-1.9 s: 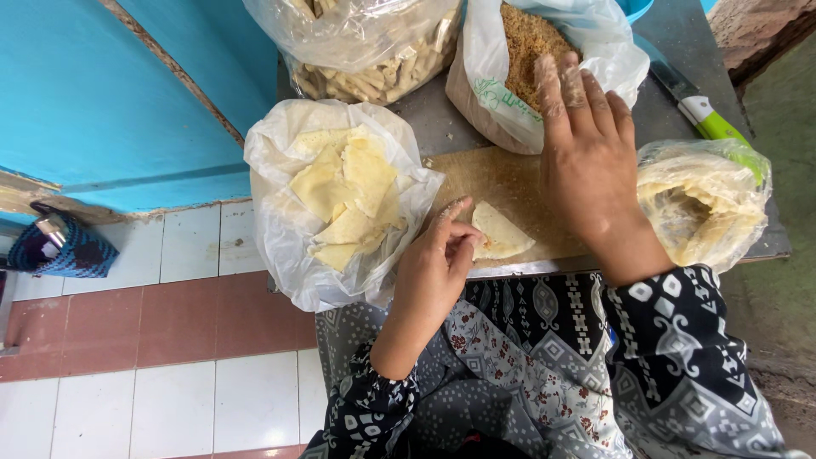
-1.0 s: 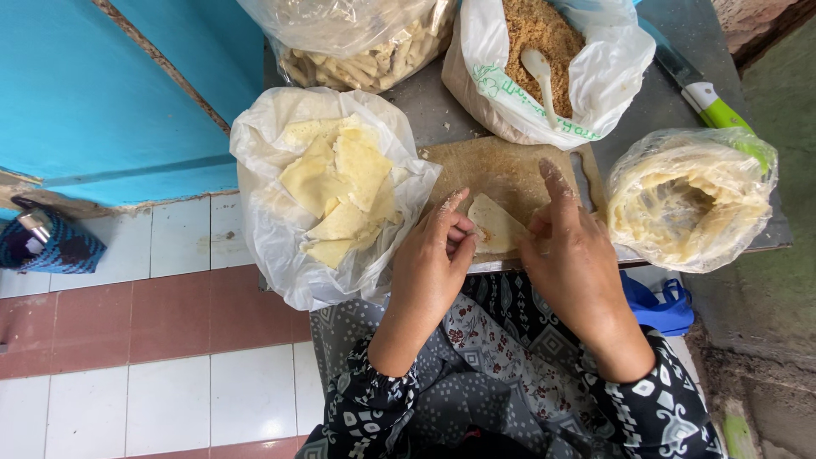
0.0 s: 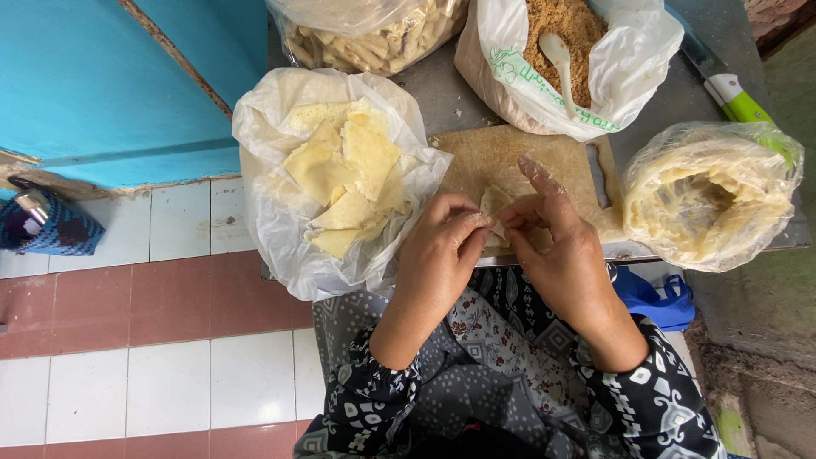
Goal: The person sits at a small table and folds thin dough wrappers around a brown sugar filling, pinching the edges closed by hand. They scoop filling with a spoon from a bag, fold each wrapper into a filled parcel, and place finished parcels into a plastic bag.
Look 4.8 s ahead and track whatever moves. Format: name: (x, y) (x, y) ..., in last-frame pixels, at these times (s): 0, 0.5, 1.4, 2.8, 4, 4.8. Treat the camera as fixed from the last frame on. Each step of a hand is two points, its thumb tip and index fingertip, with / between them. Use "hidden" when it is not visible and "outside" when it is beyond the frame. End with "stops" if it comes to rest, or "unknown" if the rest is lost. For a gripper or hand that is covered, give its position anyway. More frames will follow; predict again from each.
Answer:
left hand: (486, 230)/(486, 217) (469, 249)/(478, 230) (485, 224)/(474, 218) (484, 235)/(486, 218) (475, 231)/(484, 194) (474, 237)/(476, 205)
right hand: (512, 232)/(528, 161) (519, 255)/(504, 216) (506, 229)/(532, 168) (509, 233)/(521, 168) (496, 226)/(508, 175) (499, 225)/(513, 179)

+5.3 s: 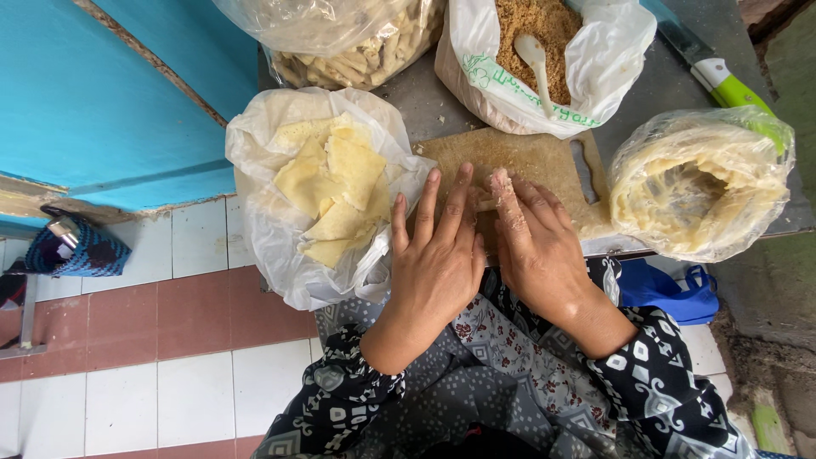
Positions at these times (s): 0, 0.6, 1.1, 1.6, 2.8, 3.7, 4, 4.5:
thin dough wrapper: (485, 200) (491, 197) (490, 200) (487, 183) hidden hidden hidden hidden
thin dough wrapper: hidden hidden hidden hidden hidden (321, 194) (369, 215) (469, 200)
left hand: (479, 238)/(466, 195) (475, 255)/(479, 198) (474, 256)/(476, 198) (466, 227)/(470, 155) (252, 374)/(187, 365) (307, 183)/(307, 173) (348, 213)/(349, 196) (416, 235)/(411, 212)
right hand: (498, 224)/(497, 172) (493, 216)/(497, 147) (500, 222)/(500, 164) (501, 209)/(504, 138) (382, 23)/outside (382, 168)/(379, 88) (386, 216)/(379, 122) (497, 233)/(461, 183)

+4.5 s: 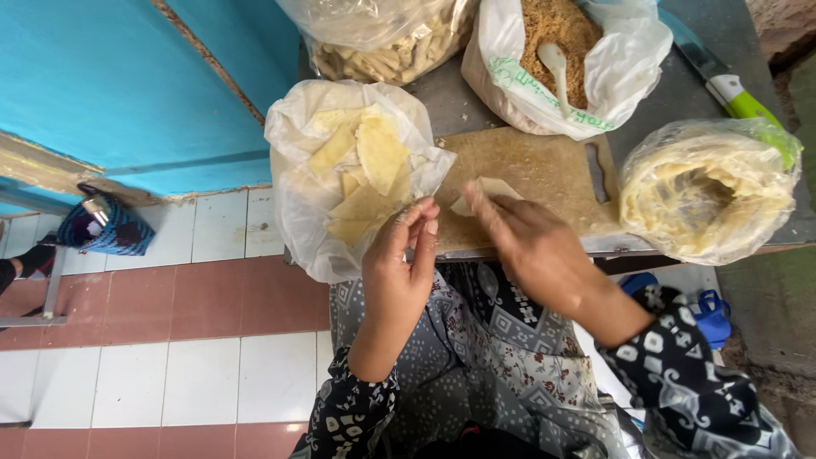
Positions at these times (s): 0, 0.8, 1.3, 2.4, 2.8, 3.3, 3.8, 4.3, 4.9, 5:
white plastic spoon: (558, 70) (558, 70) (558, 70) (558, 70) (560, 71) (560, 74) (581, 67) (584, 70) (603, 81) (593, 111)
thin dough wrapper: (485, 195) (483, 204) (492, 204) (494, 204) stops
left hand: (431, 224)/(428, 203) (478, 236)/(472, 208) (468, 208)/(457, 204) (463, 209)/(455, 210) (474, 203)/(463, 194) (475, 210)/(471, 195) (476, 211)/(472, 195) (472, 213)/(469, 191) stops
right hand: (508, 230)/(478, 177) (683, 224)/(653, 190) (652, 215)/(623, 199) (547, 210)/(528, 179) (577, 106)/(587, 73) (572, 112)/(586, 77) (607, 78)/(603, 69) (617, 52)/(620, 60) (667, 68)/(658, 74) (661, 105)/(653, 106)

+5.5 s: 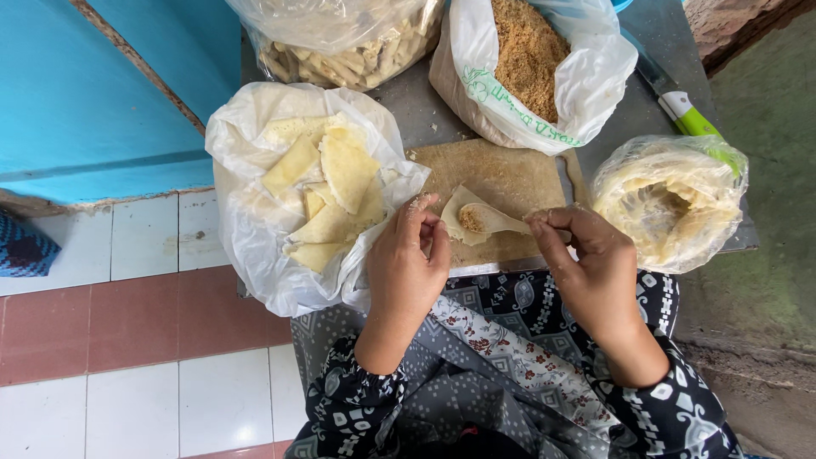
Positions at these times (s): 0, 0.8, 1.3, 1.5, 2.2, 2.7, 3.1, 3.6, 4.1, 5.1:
white plastic spoon: (495, 221) (498, 220) (573, 61) (562, 37) (562, 49) stops
thin dough wrapper: (465, 217) (468, 217) (471, 217) (471, 217) (471, 217) (469, 212) (464, 212) (457, 211) (454, 204) (451, 207)
left hand: (440, 224)/(435, 199) (450, 223)/(441, 192) (454, 228)/(447, 183) (453, 234)/(446, 187) (459, 231)/(455, 190) (461, 230)/(461, 207) (455, 234)/(456, 219) (458, 244)/(453, 224) (452, 218)/(445, 214) (445, 229)/(441, 218)
right hand: (539, 227)/(538, 219) (545, 228)/(545, 223) (615, 79)/(605, 69) (592, 63)/(603, 27) (498, 208)/(498, 172) (477, 216)/(482, 181) (497, 248)/(477, 222) (478, 224)/(494, 195) (469, 217)/(485, 183) (468, 224)/(474, 192)

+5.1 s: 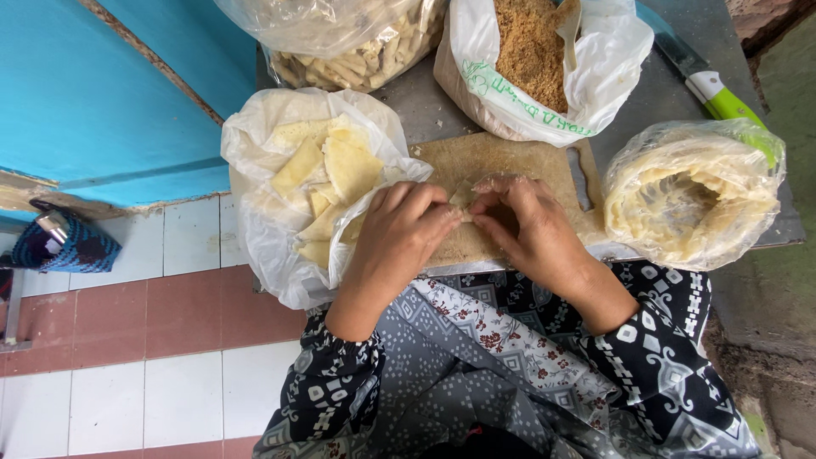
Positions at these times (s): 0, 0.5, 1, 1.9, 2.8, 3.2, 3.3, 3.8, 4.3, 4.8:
thin dough wrapper: (462, 203) (465, 200) (467, 199) (475, 202) (468, 201) (466, 196) (466, 193) (464, 189) (454, 178) (453, 167)
left hand: (455, 225)/(451, 214) (452, 221)/(454, 205) (462, 218)/(452, 209) (461, 212)/(455, 203) (461, 211)/(453, 201) (442, 217)/(445, 190) (439, 218)/(445, 187) (445, 223)/(452, 171) (411, 214)/(384, 161) (255, 379)/(185, 375)
right hand: (480, 220)/(484, 187) (483, 215)/(489, 182) (479, 213)/(484, 182) (476, 217)/(484, 182) (472, 211)/(475, 172) (473, 205)/(474, 177) (472, 206)/(471, 176) (473, 201)/(466, 152) (462, 186)/(457, 115) (456, 171)/(445, 107)

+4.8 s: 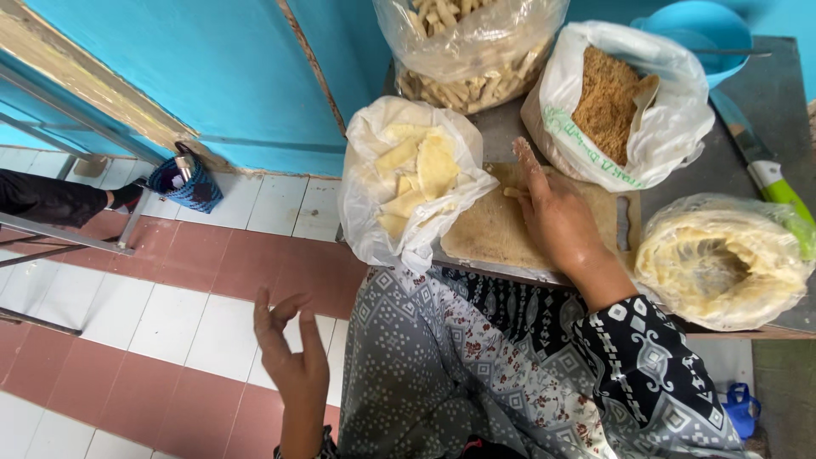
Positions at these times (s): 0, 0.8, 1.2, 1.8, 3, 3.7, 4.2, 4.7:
thin dough wrapper: hidden hidden (463, 190) (469, 213) (573, 290) (531, 226) (515, 229) (517, 226)
thin dough wrapper: hidden hidden hidden (464, 216) (523, 277) (418, 159) (412, 159) (409, 168)
left hand: (309, 310)/(265, 286) (370, 247)/(365, 229) (407, 225)/(410, 212) (455, 236)/(456, 215) (506, 274)/(512, 271) (404, 162)/(398, 140) (401, 154)/(394, 124) (505, 235)/(489, 220)
right hand: (517, 197)/(522, 141) (487, 64)/(480, 3) (466, 185)/(487, 144) (464, 229)/(503, 173) (602, 296)/(631, 253) (529, 287)/(504, 231) (648, 317)/(650, 283) (684, 287)/(663, 251)

